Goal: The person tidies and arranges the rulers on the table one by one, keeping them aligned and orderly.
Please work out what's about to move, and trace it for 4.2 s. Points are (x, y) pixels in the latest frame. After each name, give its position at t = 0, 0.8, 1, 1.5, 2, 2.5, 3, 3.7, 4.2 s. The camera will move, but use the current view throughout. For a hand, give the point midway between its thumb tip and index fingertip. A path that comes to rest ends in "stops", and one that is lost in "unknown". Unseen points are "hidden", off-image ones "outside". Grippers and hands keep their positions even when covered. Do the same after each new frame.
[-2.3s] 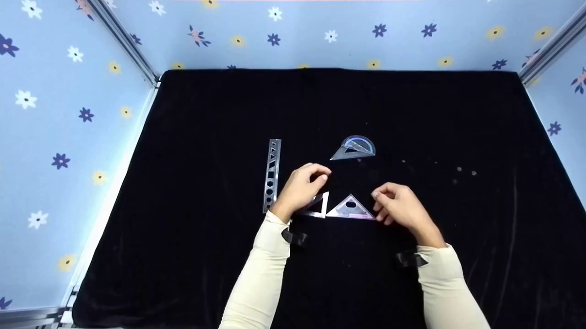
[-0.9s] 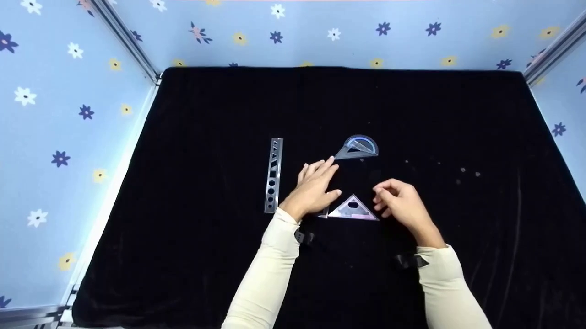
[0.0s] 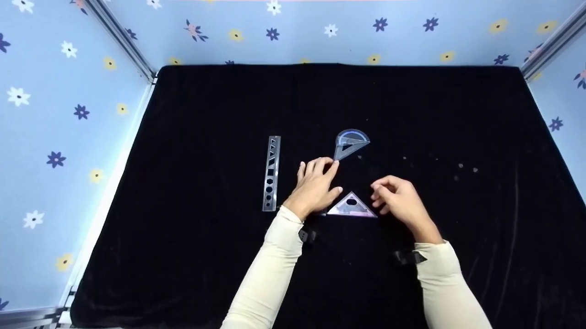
blue semicircular protractor: (353, 138) (350, 140) (352, 141) (359, 147) stops
right hand: (367, 183) (364, 173) (364, 166) (363, 160) (368, 158) stops

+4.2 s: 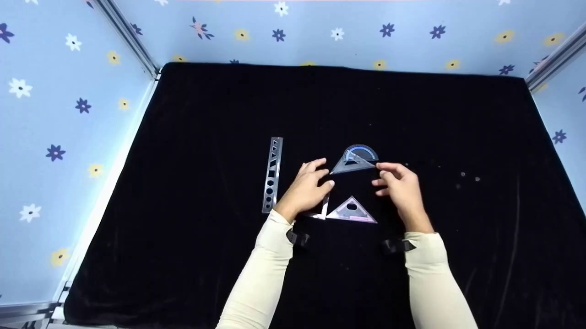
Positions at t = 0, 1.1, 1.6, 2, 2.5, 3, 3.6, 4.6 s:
right hand: (372, 165) (372, 165) (376, 164) (380, 162) stops

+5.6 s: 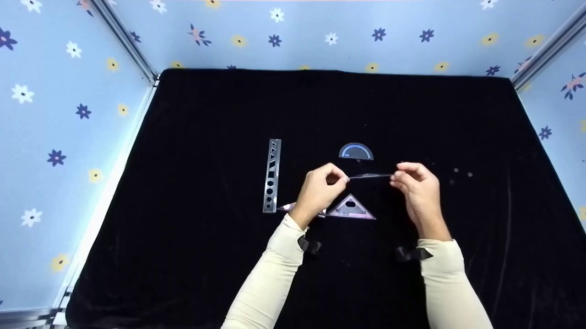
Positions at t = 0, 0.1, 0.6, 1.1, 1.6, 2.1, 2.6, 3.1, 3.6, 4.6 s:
clear gray triangular set square: (368, 175) (370, 176) (377, 181) (379, 183) (384, 183) (388, 190) (390, 194) (392, 198) (392, 197) (398, 203)
left hand: (339, 175) (341, 176) (350, 180) (351, 183) (354, 184) (359, 193) (361, 198) (365, 201) (365, 200) (371, 207)
right hand: (389, 167) (391, 167) (400, 173) (399, 178) (399, 184) (405, 187) (404, 193) (404, 197) (406, 198) (413, 202)

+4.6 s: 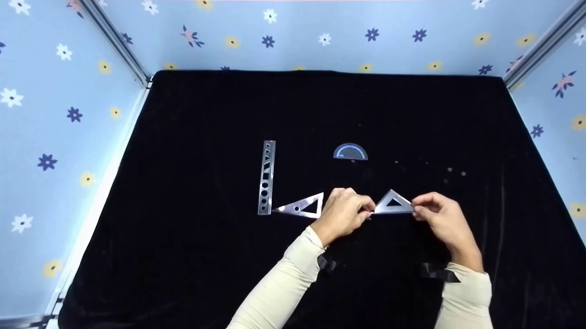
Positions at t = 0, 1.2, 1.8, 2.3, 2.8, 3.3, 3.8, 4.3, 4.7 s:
left hand: (366, 207) (366, 209) (366, 209) (366, 208) (367, 207) (366, 206) (366, 206) (361, 195) (343, 175)
right hand: (407, 201) (409, 203) (413, 199) (414, 197) (415, 196) (414, 196) (414, 196) (410, 193) (399, 184)

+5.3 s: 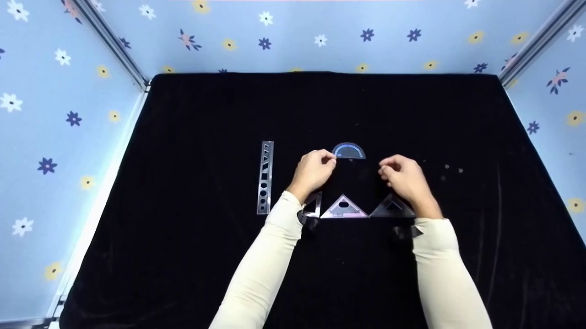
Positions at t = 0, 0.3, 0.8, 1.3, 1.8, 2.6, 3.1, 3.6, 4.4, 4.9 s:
right hand: (376, 162) (371, 153) (366, 152) (366, 151) (364, 151) (365, 149) (364, 149) (360, 152) (354, 155) (353, 156)

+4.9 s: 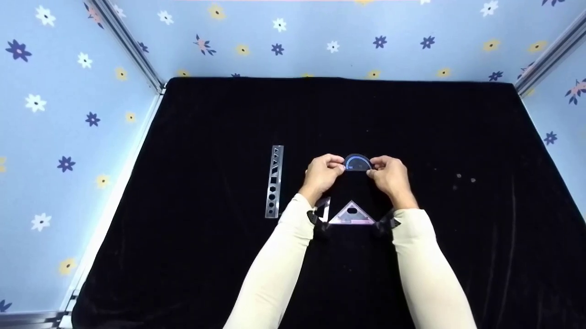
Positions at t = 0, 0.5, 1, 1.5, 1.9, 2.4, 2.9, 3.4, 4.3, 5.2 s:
blue semicircular protractor: (357, 163) (357, 162) (356, 162) (357, 160) (357, 158) (361, 158) (366, 160) (372, 166) (394, 174) (415, 186)
left hand: (337, 161) (337, 161) (337, 162) (334, 162) (334, 160) (337, 159) (342, 162) (349, 166) (369, 174) (390, 182)
right hand: (363, 163) (366, 163) (367, 162) (366, 159) (367, 157) (371, 156) (376, 158) (384, 164) (404, 174) (425, 185)

